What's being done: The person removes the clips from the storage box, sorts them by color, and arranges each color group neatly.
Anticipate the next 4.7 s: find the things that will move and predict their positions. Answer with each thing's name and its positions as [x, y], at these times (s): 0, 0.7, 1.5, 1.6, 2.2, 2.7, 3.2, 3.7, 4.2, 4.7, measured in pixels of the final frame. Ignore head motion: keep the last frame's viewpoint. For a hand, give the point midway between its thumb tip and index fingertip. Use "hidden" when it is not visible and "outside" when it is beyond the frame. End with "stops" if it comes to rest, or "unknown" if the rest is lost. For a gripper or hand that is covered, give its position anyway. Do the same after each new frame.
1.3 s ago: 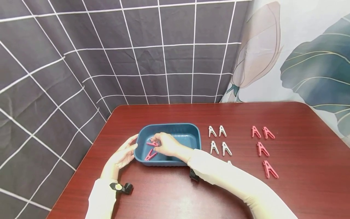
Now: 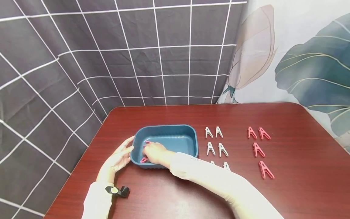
pink clip: [144, 159] [145, 158] [143, 154] [144, 152] [160, 144] [185, 138] [207, 128] [224, 127] [241, 129] [253, 132]
right hand: [149, 160] [148, 158] [147, 155] [148, 153] [164, 145] [186, 140] [209, 130] [226, 129] [243, 128] [259, 131]

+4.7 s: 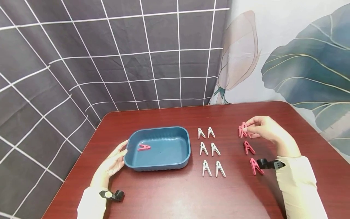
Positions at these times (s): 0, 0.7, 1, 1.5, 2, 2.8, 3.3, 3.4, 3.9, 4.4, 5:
pink clip: [242, 130] [260, 137] [264, 139] [261, 142] [262, 147] stops
right hand: [247, 129] [261, 138] [267, 140] [265, 143] [265, 145] [249, 136] [228, 135] [223, 136] [202, 140] [186, 142] [168, 143]

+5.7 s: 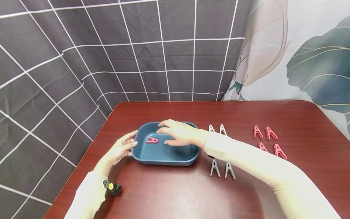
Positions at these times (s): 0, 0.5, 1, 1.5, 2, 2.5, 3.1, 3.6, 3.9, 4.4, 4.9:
pink clip: [153, 141] [153, 141] [153, 141] [153, 141] [150, 140] [151, 141] [152, 141] [151, 137] [149, 137] [153, 132] [163, 128]
right hand: [162, 139] [155, 137] [156, 138] [148, 135] [153, 141] [155, 141] [157, 141] [155, 140] [153, 139] [156, 135] [166, 129]

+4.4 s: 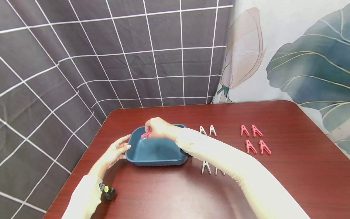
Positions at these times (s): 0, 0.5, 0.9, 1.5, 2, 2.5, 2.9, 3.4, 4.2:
pink clip: [147, 134] [155, 129] [164, 127] [183, 128] [201, 131] [218, 135] [232, 138] [246, 144] [270, 156]
right hand: [149, 136] [158, 130] [167, 129] [185, 130] [204, 134] [221, 136] [234, 136] [249, 142] [271, 153]

